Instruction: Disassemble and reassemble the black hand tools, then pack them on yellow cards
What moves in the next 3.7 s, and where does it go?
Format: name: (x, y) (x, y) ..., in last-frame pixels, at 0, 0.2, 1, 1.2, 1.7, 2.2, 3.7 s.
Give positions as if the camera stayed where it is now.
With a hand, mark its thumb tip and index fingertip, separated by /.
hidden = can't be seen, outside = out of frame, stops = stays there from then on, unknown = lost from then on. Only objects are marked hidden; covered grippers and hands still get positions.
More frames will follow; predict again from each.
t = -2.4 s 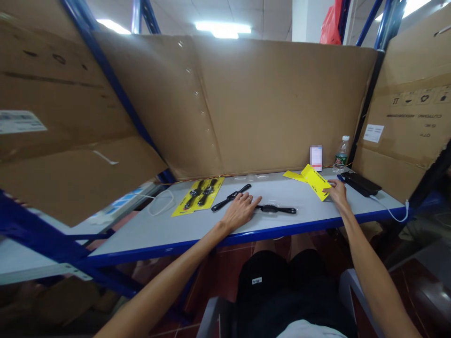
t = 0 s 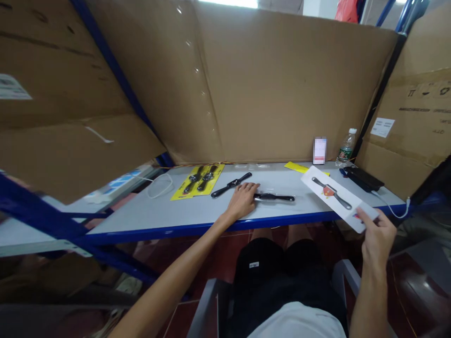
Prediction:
yellow packaging card with white printed back: (337, 196) (341, 218) (333, 218) (333, 216) (330, 212) (328, 218) (282, 206)
left hand: (251, 200)/(260, 186) (250, 200)/(261, 185) (251, 200)/(262, 186) (251, 199)/(262, 186) (251, 200)/(262, 185) (252, 203)/(259, 185) (247, 194)/(252, 194)
right hand: (355, 206)/(359, 207) (375, 221)/(377, 221) (359, 221)/(361, 222) (360, 217)/(362, 218) (356, 212)/(358, 212) (354, 220)/(357, 220) (303, 211)/(313, 204)

